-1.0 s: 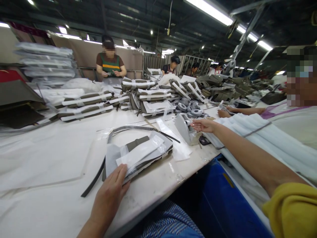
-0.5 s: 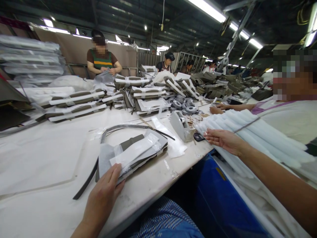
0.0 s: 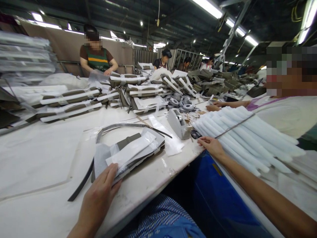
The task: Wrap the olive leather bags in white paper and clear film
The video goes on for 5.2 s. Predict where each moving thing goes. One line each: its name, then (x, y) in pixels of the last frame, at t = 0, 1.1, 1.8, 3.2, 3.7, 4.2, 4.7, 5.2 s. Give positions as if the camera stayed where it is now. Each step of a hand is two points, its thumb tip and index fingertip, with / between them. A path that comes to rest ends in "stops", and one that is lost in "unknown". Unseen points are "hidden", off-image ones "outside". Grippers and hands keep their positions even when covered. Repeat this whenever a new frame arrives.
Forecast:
olive leather bag wrapped in white paper: (129, 152) (128, 154) (121, 158) (118, 158) (124, 155) (128, 151) stops
left hand: (118, 178)/(118, 166) (116, 179)/(117, 167) (116, 188)/(116, 170) (122, 176)/(118, 170) (122, 176)/(118, 168) (122, 176)/(120, 168) (121, 176)/(117, 164) (119, 177)/(121, 162)
right hand: (197, 140)/(198, 142) (152, 172)/(158, 167) (129, 175)/(133, 169) (125, 166)/(126, 168) (119, 162)/(117, 159) (115, 162)/(117, 151) (115, 157)/(107, 144) (115, 154)/(111, 146)

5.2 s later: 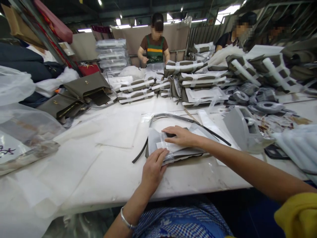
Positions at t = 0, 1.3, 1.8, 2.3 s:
olive leather bag wrapped in white paper: (174, 144) (174, 145) (182, 137) (194, 123)
left hand: (165, 162)/(168, 150) (154, 116)/(156, 122) unknown
right hand: (165, 142)/(161, 133) (208, 141)/(212, 129) (243, 96)/(236, 96) (243, 98)/(245, 98)

